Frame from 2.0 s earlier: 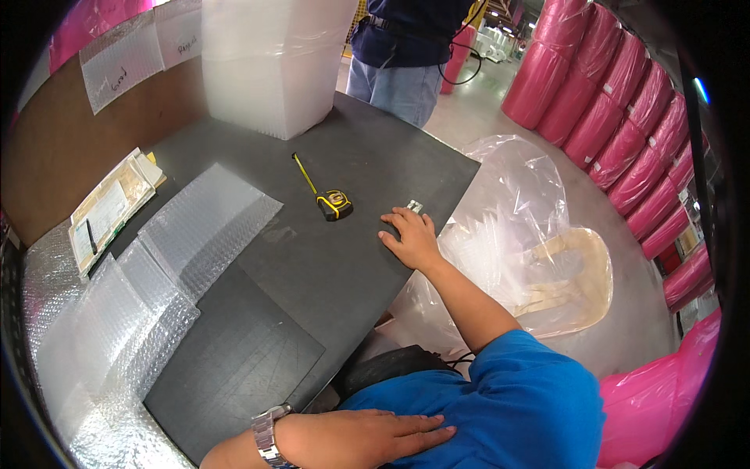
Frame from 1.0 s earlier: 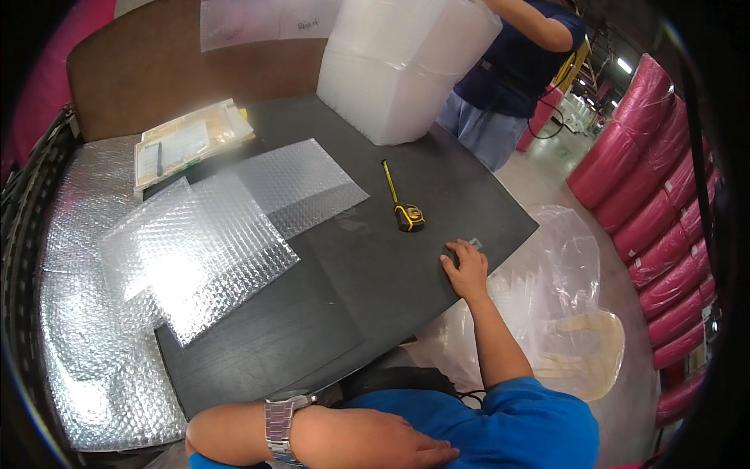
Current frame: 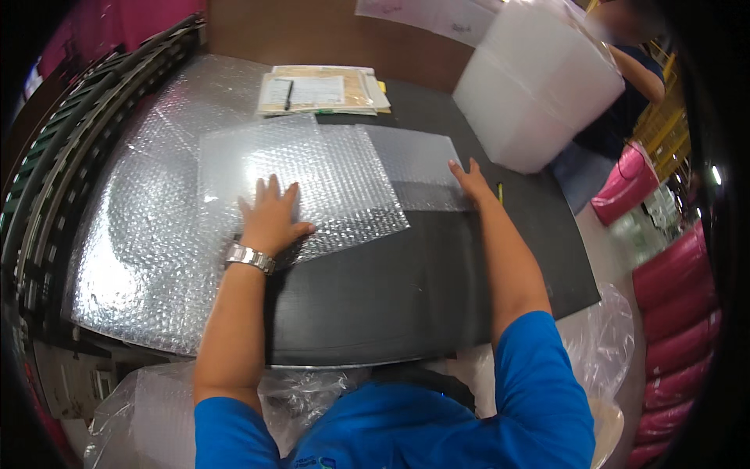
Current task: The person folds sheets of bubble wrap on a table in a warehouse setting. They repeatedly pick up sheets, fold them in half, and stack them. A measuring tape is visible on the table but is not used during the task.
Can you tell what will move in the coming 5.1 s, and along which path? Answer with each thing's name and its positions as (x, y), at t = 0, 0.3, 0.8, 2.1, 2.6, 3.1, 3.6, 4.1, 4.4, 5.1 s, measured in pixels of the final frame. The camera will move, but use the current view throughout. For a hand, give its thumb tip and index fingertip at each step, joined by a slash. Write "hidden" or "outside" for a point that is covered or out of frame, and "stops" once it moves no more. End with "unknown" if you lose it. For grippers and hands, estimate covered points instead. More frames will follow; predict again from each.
stack of bubble wrap sheets: (328, 185) (320, 186) (318, 192) (327, 197) (365, 159) (410, 172) (402, 204) (399, 218) (413, 205) (392, 210)
left hand: (310, 231)/(293, 187) (322, 230)/(308, 188) (273, 187)/(238, 172) (266, 178)/(239, 175) (289, 195)/(221, 139) (270, 226)/(279, 143) (253, 215)/(301, 153) (258, 213)/(305, 157) (261, 227)/(291, 151) (367, 236)/(333, 168)
right hand: (445, 167)/(467, 160) (414, 165)/(425, 137) (382, 154)/(394, 148) (378, 178)/(387, 154) (439, 208)/(448, 160) (473, 241)/(477, 199) (472, 235)/(479, 197) (452, 258)/(466, 216) (480, 233)/(493, 190) (433, 206)/(412, 115)

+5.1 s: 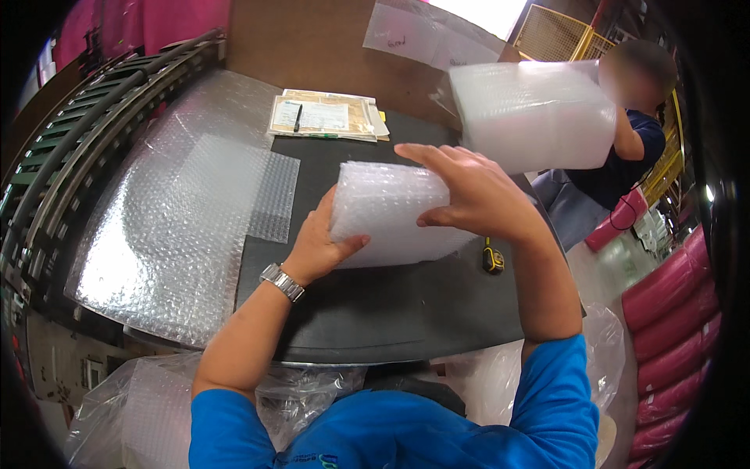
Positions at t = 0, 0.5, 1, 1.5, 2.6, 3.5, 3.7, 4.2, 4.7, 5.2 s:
stack of bubble wrap sheets: (396, 217) (419, 224) (417, 217) (354, 142) (277, 111) (349, 145) (353, 149) (356, 146) (372, 157) (416, 204)
left hand: (370, 245)/(343, 185) (364, 251)/(347, 196) (362, 253)/(344, 205) (325, 207)/(295, 181) (271, 177)/(231, 166) (288, 207)/(266, 179) (296, 210)/(272, 181) (317, 214)/(284, 186) (334, 221)/(301, 190) (350, 249)/(332, 211)
right hand: (429, 218)/(415, 142) (494, 230)/(470, 214) (462, 238)/(463, 220) (478, 219)/(464, 207) (395, 261)/(396, 248) (392, 263)/(392, 249) (392, 264)/(392, 249) (391, 265)/(391, 250) (426, 236)/(426, 229) (505, 211)/(496, 206)

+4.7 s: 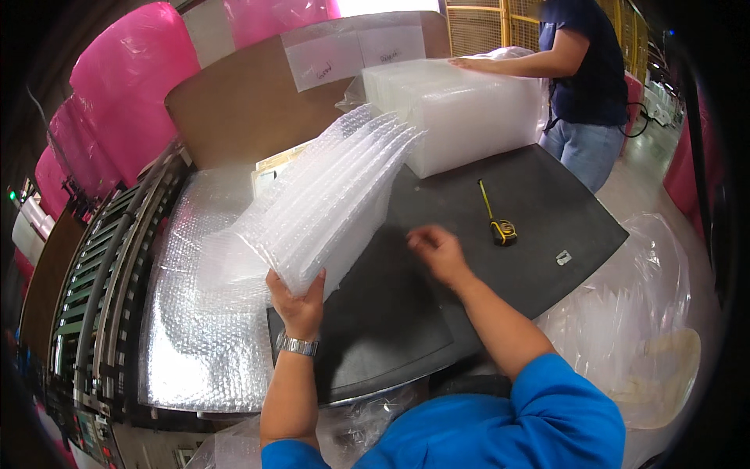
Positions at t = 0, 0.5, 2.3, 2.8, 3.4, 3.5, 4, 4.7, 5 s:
stack of bubble wrap sheets: (328, 202) (374, 226) (412, 202) (387, 212) (345, 192) (348, 189) (424, 227) (621, 323) (582, 315)
single bubble wrap sheet: hidden (418, 250) hidden outside outside outside hidden hidden hidden
left hand: (321, 271)/(282, 259) (349, 288)/(317, 264) (374, 258)/(352, 248) (355, 271)/(355, 263) (333, 242)/(352, 231) (342, 239)/(360, 229) (417, 263)/(415, 250) (454, 314)/(447, 293) (454, 318)/(448, 292)
right hand: (415, 245)/(414, 237) (467, 190)/(460, 187) unknown

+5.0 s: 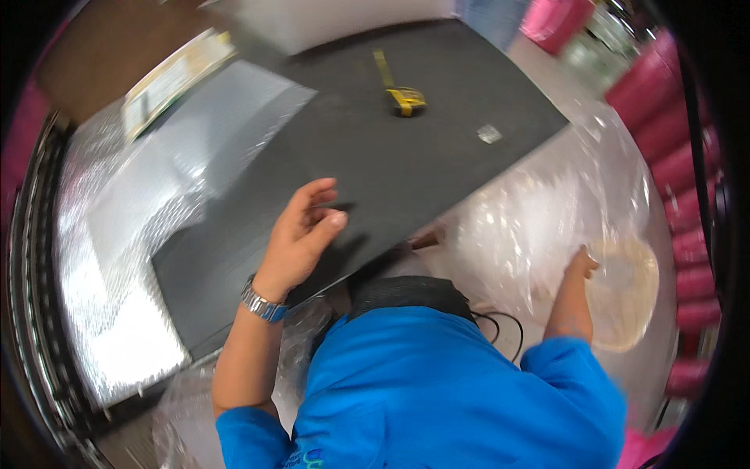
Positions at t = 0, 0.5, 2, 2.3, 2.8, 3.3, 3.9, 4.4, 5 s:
stack of bubble wrap sheets: (193, 158) (193, 158) (197, 176) (223, 184) (159, 132) (205, 127) (209, 142) (173, 132) (233, 136)
left hand: (342, 216)/(333, 182) (121, 196)/(110, 187) (178, 195)/(158, 188) (156, 192)/(134, 198) (136, 232)/(112, 185) (155, 238)/(134, 178) (161, 206)/(131, 167) (153, 243)/(78, 213) (207, 200)/(157, 153)
right hand: (580, 242)/(588, 257) (317, 87)/(320, 74) (218, 125)/(226, 93) (260, 129)/(263, 90) (277, 109)/outside (333, 140)/(319, 69) (303, 133)/(306, 72) (214, 80)/(171, 7) (185, 105)/outside

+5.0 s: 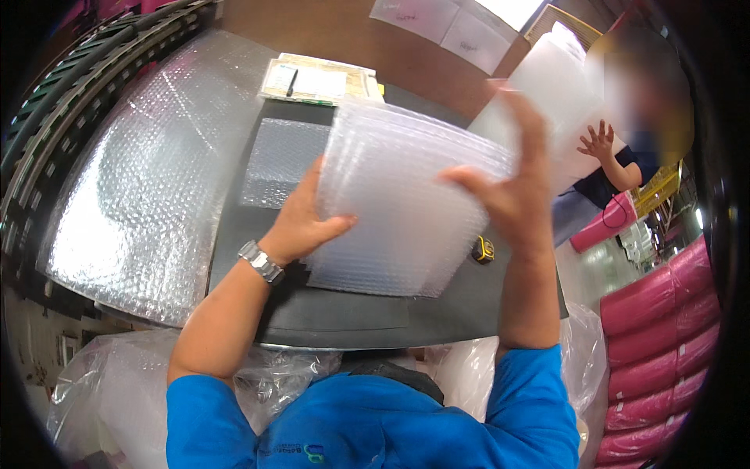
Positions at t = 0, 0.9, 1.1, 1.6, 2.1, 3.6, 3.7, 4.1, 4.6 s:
stack of bubble wrap sheets: (404, 199) (396, 182) (398, 185) (410, 193) (408, 195) (398, 201) (396, 204) (369, 236) (367, 247)
left hand: (352, 224)/(333, 150) (344, 213)/(315, 153) (348, 216)/(325, 162) (349, 217)/(331, 164) (339, 204)/(329, 172) (349, 225)/(335, 180) (350, 221)/(332, 178) (335, 229)/(310, 170) (328, 233)/(325, 189)
right hand: (456, 179)/(505, 100) (444, 220)/(455, 194) (456, 216)/(465, 198) (481, 225)/(490, 197) (524, 163)/(511, 157) (448, 257)/(452, 218) (450, 254)/(456, 216) (469, 253)/(488, 231) (484, 272)/(486, 248)

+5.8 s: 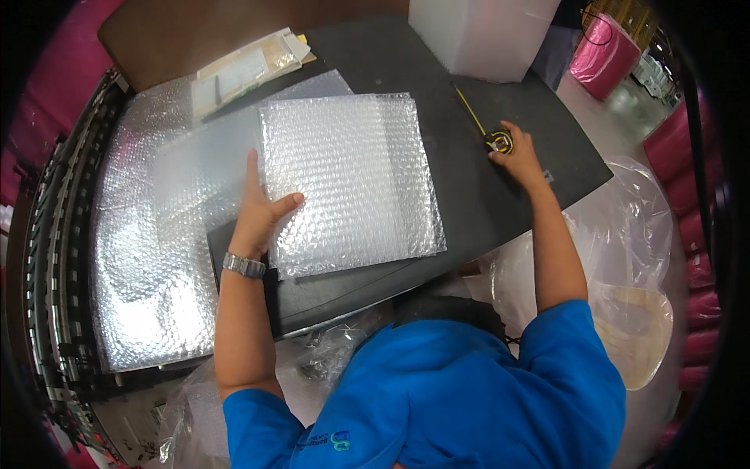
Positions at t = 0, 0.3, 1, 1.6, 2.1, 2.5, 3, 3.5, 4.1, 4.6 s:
stack of bubble wrap sheets: (349, 185) (361, 137) (375, 131) (372, 139) (397, 169) (402, 171) (379, 142) (286, 104) (256, 160) (263, 182)
single bubble wrap sheet: hidden hidden hidden (358, 168) (134, 370) (224, 414) (250, 384) (248, 418) hidden hidden
left hand: (304, 197)/(258, 151) (313, 218)/(289, 181) (346, 204)/(318, 183) (335, 224)/(258, 191) (135, 380)/(118, 370) (194, 375)/(189, 380) (244, 398)/(231, 397) (292, 380)/(277, 376) (235, 315)/(176, 285) (252, 283)/(191, 270)
right hand: (491, 153)/(505, 121) (445, 189)/(443, 130) (433, 161)/(424, 149) (435, 160)/(422, 151) (441, 155)/(429, 141) (444, 154)/(429, 141) (430, 142)/(423, 131) (361, 108)/(357, 98) (342, 154)/(332, 141) (343, 99)/(337, 74)

